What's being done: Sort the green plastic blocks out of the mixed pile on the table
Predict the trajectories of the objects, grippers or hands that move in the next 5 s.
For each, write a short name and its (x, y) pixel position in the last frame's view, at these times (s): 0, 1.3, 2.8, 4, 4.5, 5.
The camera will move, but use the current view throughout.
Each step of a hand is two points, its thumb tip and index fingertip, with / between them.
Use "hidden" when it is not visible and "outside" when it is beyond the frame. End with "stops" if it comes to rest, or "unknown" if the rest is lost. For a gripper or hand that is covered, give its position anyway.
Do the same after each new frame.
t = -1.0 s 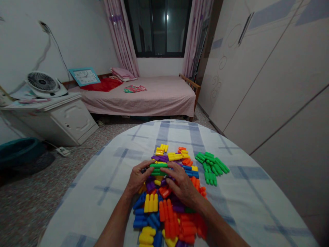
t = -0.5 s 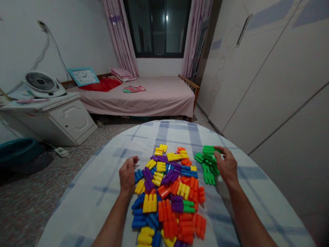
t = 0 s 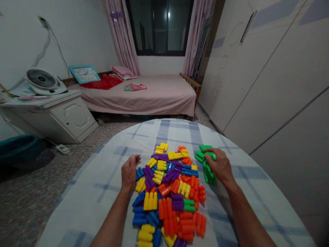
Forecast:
yellow plastic block: (152, 163) (152, 163) (152, 163) (147, 156) stops
left hand: (134, 155)/(140, 156) (146, 160)/(148, 160) (141, 172)/(138, 171) (154, 170)/(153, 165) (154, 170)/(151, 169) (149, 170)/(149, 166)
right hand: (206, 155)/(205, 152) (199, 161)/(196, 157) (216, 167)/(209, 165) (216, 167)/(208, 165) (216, 167)/(210, 164) (218, 167)/(213, 163)

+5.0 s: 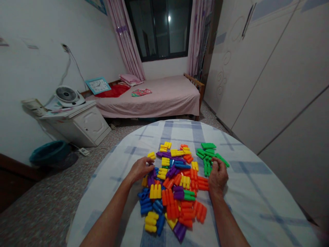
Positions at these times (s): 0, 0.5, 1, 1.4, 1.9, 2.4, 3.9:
small blue plastic blocks: hidden hidden hidden hidden (150, 174) (135, 160) (132, 166)
yellow plastic block: (152, 156) (152, 156) (152, 156) (152, 156) (152, 156) (152, 156) (158, 163)
left hand: (154, 166)/(154, 163) (153, 171)/(155, 166) (154, 170)/(154, 168) (156, 166)/(157, 165) (152, 178)/(153, 169) (137, 160)/(136, 158) (158, 162)/(160, 161)

